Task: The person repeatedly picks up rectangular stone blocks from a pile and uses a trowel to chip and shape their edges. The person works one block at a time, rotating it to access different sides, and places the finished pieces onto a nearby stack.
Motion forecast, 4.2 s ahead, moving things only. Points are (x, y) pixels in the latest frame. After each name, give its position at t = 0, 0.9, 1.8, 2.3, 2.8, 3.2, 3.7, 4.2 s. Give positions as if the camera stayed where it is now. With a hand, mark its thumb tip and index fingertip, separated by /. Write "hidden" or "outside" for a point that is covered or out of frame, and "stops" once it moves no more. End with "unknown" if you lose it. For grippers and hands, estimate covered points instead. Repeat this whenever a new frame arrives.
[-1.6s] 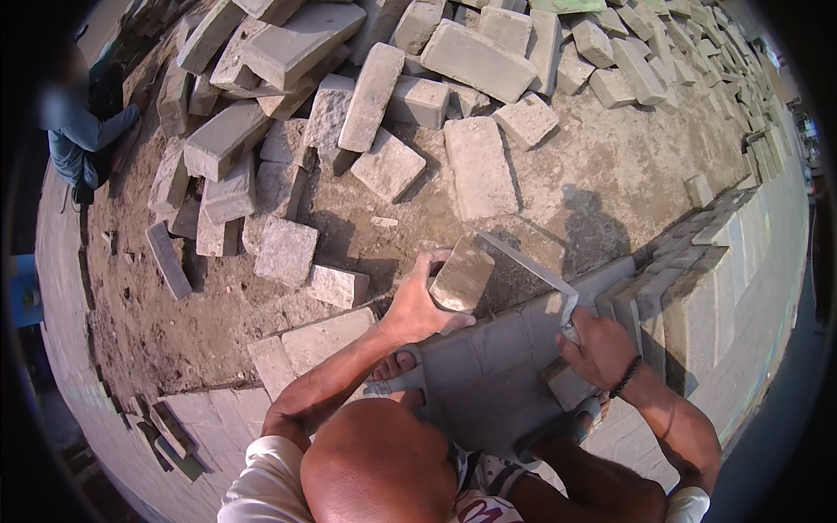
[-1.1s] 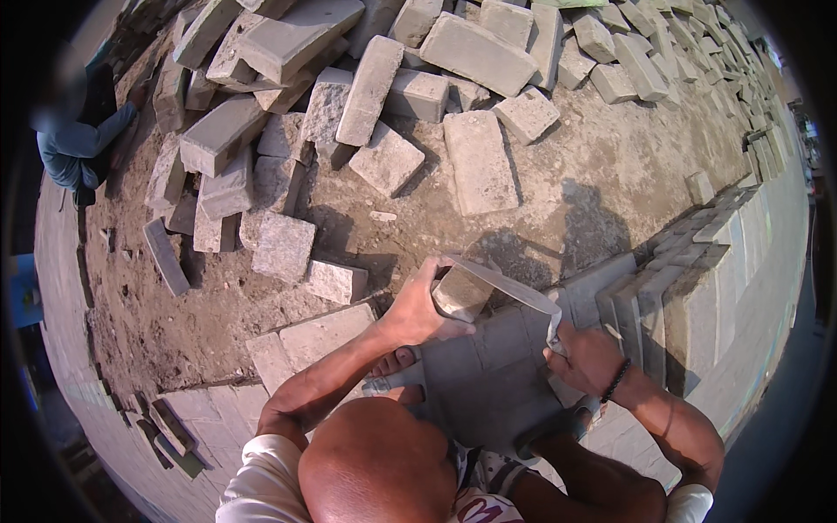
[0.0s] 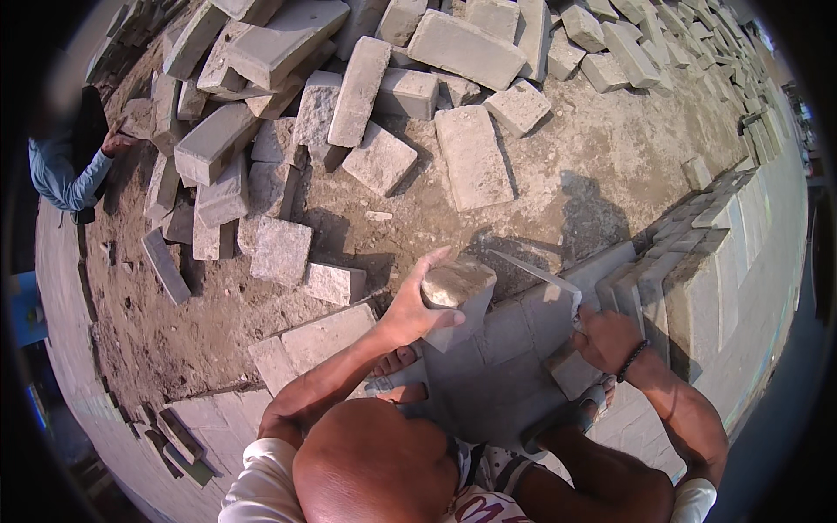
steel trowel: (547, 276) (511, 308) (558, 263) (536, 282) (528, 283) (491, 328) (552, 241) (542, 261)
smooth half stone block: (459, 298) (447, 288) (440, 285) (439, 250) (455, 253) (454, 257) (454, 277) (440, 266)
left hand: (465, 315)/(451, 260) (415, 252)/(442, 251) (401, 250)/(428, 247) (390, 227)/(430, 227) (412, 264)/(448, 250) (415, 252)/(451, 255) (409, 267)/(455, 269) (414, 264)/(460, 270)
right hand: (573, 341)/(584, 325) (555, 362)/(569, 347) (581, 335)/(593, 318) (555, 354)/(569, 335) (547, 359)/(557, 341) (533, 373)/(551, 360) (570, 321)/(582, 309) (559, 328)/(571, 310)

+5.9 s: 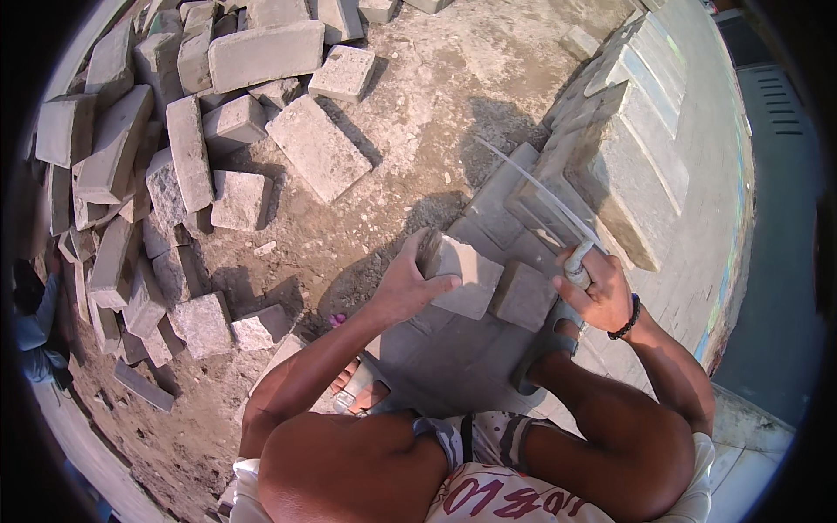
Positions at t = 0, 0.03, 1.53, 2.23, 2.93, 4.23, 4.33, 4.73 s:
steel trowel: (556, 207) (559, 212) (406, 234) (392, 213) (406, 169) (399, 210) (406, 184) (401, 215)
smooth half stone block: (463, 276) (470, 272) (475, 259) stops
broken half stone block: hidden hidden (255, 288) (321, 279) (334, 266) (328, 297) (331, 293) (332, 275)
left hand: (455, 278)/(424, 233) (464, 276)/(435, 231) (215, 268)/(251, 239) (331, 285)/(302, 245) (307, 268)/(328, 252) (292, 298)/(331, 265) (292, 293)/(331, 259) (304, 270)/(336, 252)
right hand: (560, 284)/(564, 263) (563, 286)/(567, 267) (470, 309)/(464, 279) (457, 270)/(461, 245) (428, 271)/(432, 240) (442, 265)/(457, 246) (453, 251)/(469, 233) (450, 283)/(460, 261)

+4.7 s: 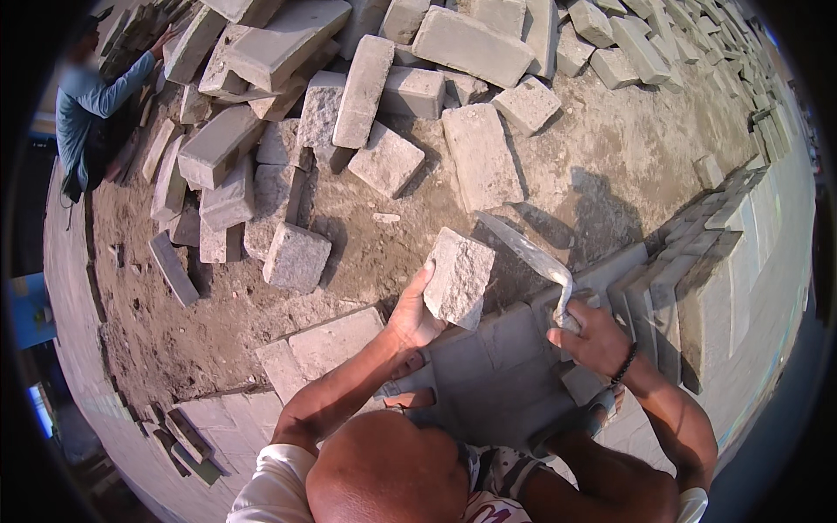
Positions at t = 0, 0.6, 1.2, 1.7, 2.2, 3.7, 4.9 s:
steel trowel: (539, 258) (537, 271) (670, 286) (665, 345) (635, 319) (511, 282) (518, 280)
broken half stone block: (458, 277) (432, 259) (538, 302) (607, 381) (598, 373) stops
rough square stone block: (297, 256) (297, 256) (297, 256) (297, 256) (297, 256) (437, 270) (450, 287)
left hand: (430, 259)/(458, 257) (427, 265)/(455, 268) (518, 308)/(509, 272) (598, 383)/(614, 350) (512, 340)/(520, 296) (438, 310)/(405, 250) (443, 318)/(420, 263)
right hand: (553, 335)/(564, 320) (545, 351)/(555, 332) (639, 371)/(647, 354) (638, 400)/(650, 389) (611, 400)/(621, 378) (542, 352)/(556, 335) (548, 348)/(561, 334)

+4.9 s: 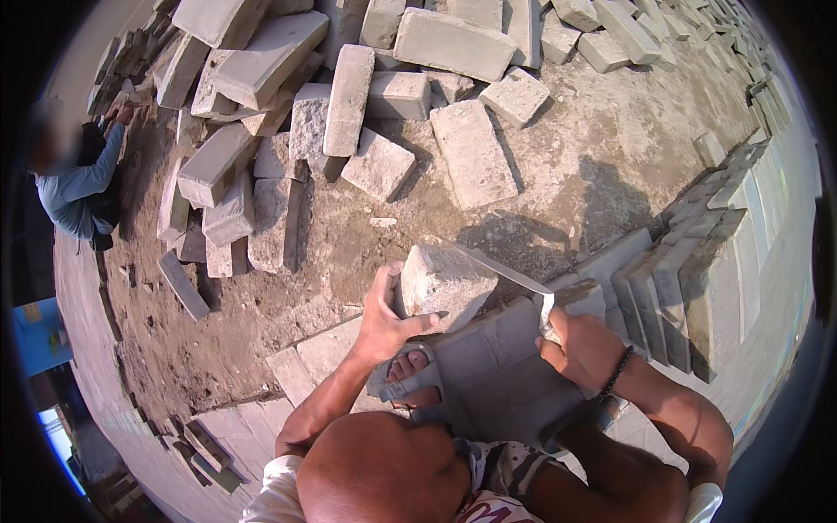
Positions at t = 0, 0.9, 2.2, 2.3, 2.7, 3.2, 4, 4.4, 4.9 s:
steel trowel: (514, 275) (511, 295) (530, 271) (541, 262) (560, 257) (549, 258) (618, 218) (637, 264) (628, 284)
rough square stone block: (445, 286) (441, 288) (475, 276) (475, 276) (481, 271) (462, 290) (446, 270) (542, 367) (528, 377)
left hand: (439, 317)/(414, 264) (398, 282)/(436, 280) (440, 313)/(437, 253) (451, 310)/(467, 255) (471, 300)/(481, 232) (443, 320)/(450, 235) (458, 308)/(433, 238) (530, 396)/(553, 351) (486, 241)/(515, 197)
right hand: (549, 342)/(562, 327) (547, 347)/(565, 332) (544, 350)/(551, 350) (547, 344)/(553, 344) (559, 341)/(565, 342) (566, 316)/(577, 298) (612, 314)/(621, 295) (624, 351)/(633, 326) (616, 363)/(626, 342)

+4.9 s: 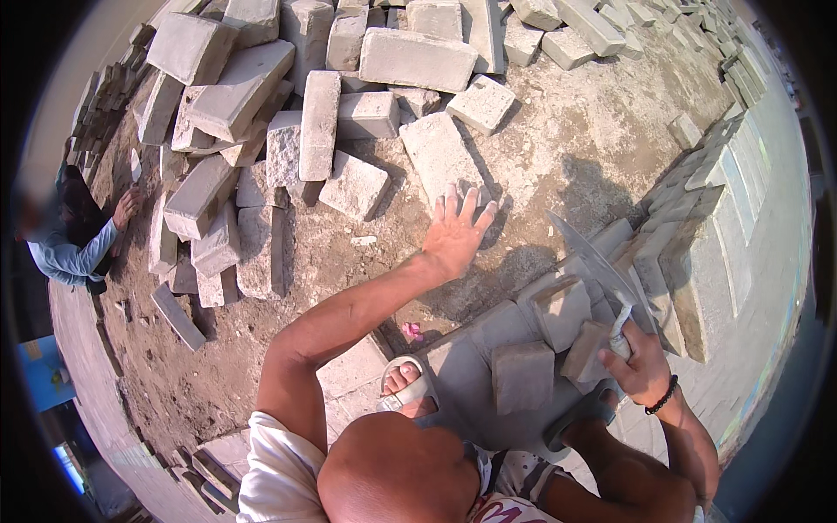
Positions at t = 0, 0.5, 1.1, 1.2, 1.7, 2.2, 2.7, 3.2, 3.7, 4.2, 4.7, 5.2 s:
steel trowel: (611, 277) (602, 295) (564, 268) (555, 259) (419, 287) (476, 216) (473, 225) (403, 293) (384, 311) (401, 299) (373, 339) (450, 244)
long rectangular stone block: (441, 160) (440, 157) (404, 252) (397, 257) (382, 266) (378, 259) (379, 260) (375, 276) (370, 285) (371, 288) (369, 283) (364, 293)
left hand: (467, 249)/(492, 204) (453, 214)/(497, 215) (392, 300)/(352, 220) (387, 311)/(337, 238) (404, 311)/(327, 266) (397, 296)/(324, 259) (382, 284)/(345, 251) (373, 324)/(334, 270) (369, 342)/(331, 297) (372, 344)/(333, 299) (366, 346)/(330, 302) (358, 346)/(318, 308)
right hand: (606, 357)/(614, 335) (603, 375)/(615, 362) (582, 359)/(592, 340) (578, 354)/(586, 333) (460, 364)/(472, 337) (469, 287)/(481, 281) (468, 291)/(480, 287) (446, 350)/(459, 330) (436, 363)/(447, 343) (444, 361)/(459, 340) (429, 381)/(439, 360) (463, 301)/(474, 289)

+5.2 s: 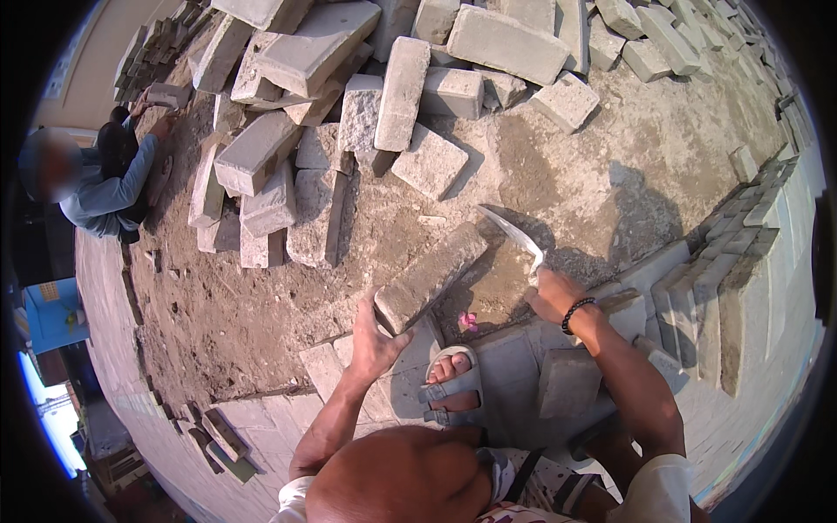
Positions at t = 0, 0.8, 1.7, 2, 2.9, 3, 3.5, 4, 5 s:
steel trowel: (521, 238) (476, 269) (461, 263) (476, 256) (471, 278) (477, 273) (484, 241) (446, 256) (470, 238)
long rectangular stone block: (430, 277) (406, 274) (401, 273) (403, 271) (398, 273) (399, 272) (386, 264) (380, 271) (375, 270)
left hand: (411, 331)/(375, 286) (417, 302)/(401, 244) (416, 291)/(408, 241) (417, 292)/(408, 242) (436, 290)/(437, 237) (429, 292)/(428, 242) (383, 296)/(344, 250) (379, 301)/(336, 263) (361, 310)/(339, 263)
right hand: (526, 298)/(537, 288) (465, 323)/(474, 328) (454, 331)/(465, 330) (463, 332)/(470, 330) (456, 334)/(463, 335) (461, 333)/(467, 335) (478, 334)/(480, 324) (451, 312)/(461, 308) (470, 307)/(482, 307)

